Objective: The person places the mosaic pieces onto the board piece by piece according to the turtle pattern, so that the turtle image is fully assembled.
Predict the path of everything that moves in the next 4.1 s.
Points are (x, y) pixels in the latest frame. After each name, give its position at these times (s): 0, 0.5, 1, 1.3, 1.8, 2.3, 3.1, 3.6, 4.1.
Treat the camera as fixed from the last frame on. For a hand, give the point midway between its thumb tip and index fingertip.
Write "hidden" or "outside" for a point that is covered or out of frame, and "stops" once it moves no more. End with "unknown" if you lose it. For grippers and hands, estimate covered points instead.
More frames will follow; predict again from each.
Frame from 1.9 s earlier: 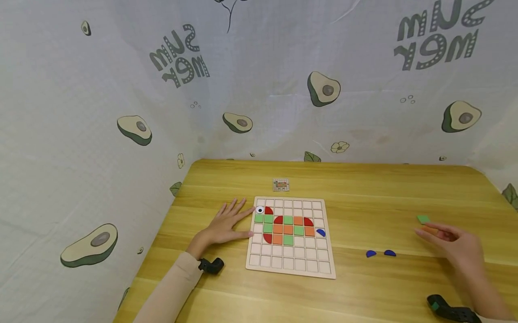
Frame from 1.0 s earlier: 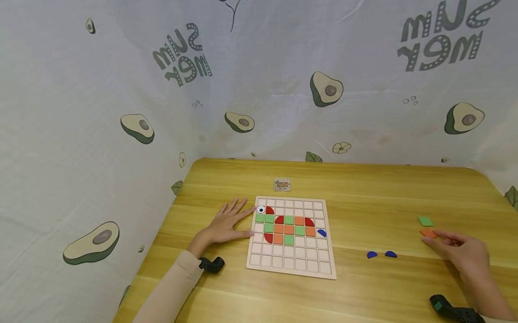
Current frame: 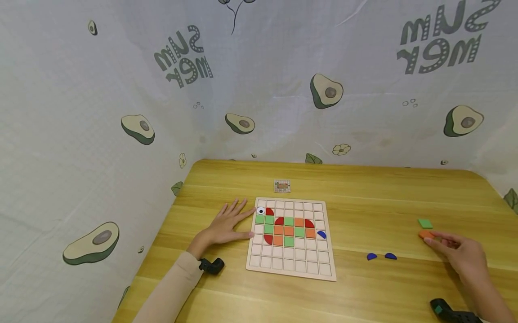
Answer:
orange square tile: (426, 234) (412, 229) (367, 228) (344, 232) (320, 237) (305, 242) (300, 243) stops
right hand: (442, 237) (429, 233) (380, 231) (356, 236) (331, 241) (315, 245) (311, 246) (310, 244) (315, 243)

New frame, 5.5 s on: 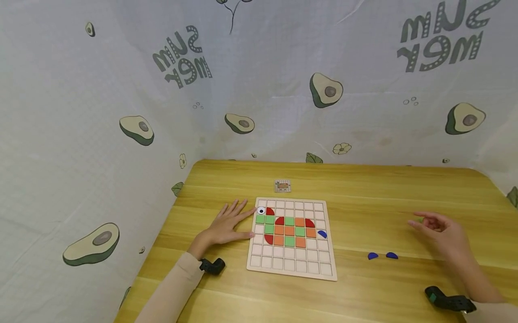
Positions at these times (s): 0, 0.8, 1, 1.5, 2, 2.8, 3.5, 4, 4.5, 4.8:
green square tile: (426, 222) (426, 222) (427, 222) (426, 222) (426, 222) (425, 223) (409, 217) (377, 222) (346, 229) (331, 235)
right hand: (422, 221) (441, 224) (437, 223) (431, 224) unknown

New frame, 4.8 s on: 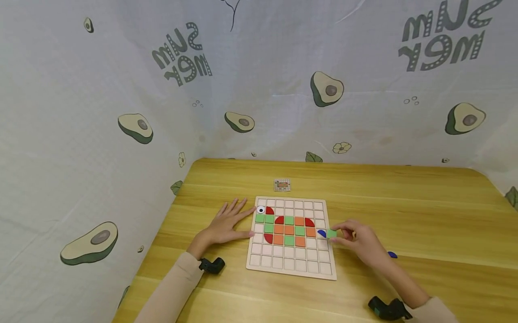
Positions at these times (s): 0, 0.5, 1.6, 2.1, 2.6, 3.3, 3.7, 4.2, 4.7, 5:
green square tile: (331, 234) (313, 241) stops
blue semicircle tile: (372, 255) (372, 255) (372, 255) (372, 255) (372, 255) (372, 255) (372, 255) (371, 254) (368, 254) (364, 248)
right hand: (341, 237) (323, 244) (320, 245) (335, 243) (368, 243) (383, 253) (384, 254) (384, 257) (381, 257) (376, 252)

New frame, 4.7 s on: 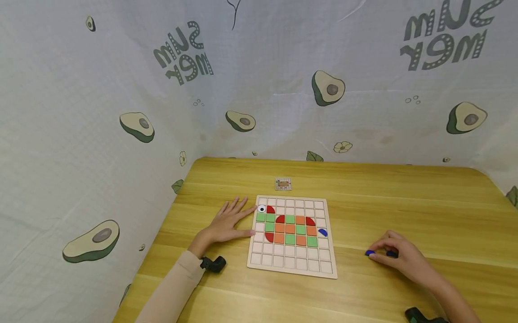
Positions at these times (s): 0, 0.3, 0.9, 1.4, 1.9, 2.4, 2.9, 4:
blue semicircle tile: (369, 253) (365, 247) (331, 245) (305, 246) (288, 247) (280, 250) stops
right hand: (382, 256) (377, 251) (342, 249) (315, 251) (297, 252) (288, 253) (287, 255) (304, 247)

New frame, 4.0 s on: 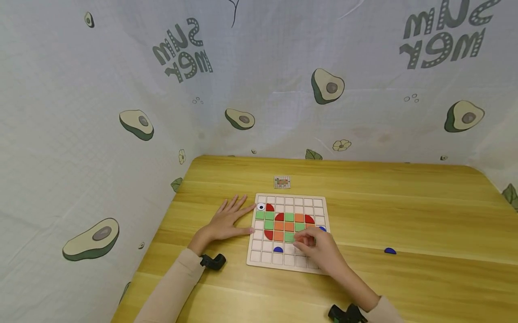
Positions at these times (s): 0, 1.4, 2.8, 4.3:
blue semicircle tile: (390, 250) (390, 250) (387, 248) (305, 243)
right hand: (304, 244) (401, 249) (399, 251) (314, 248)

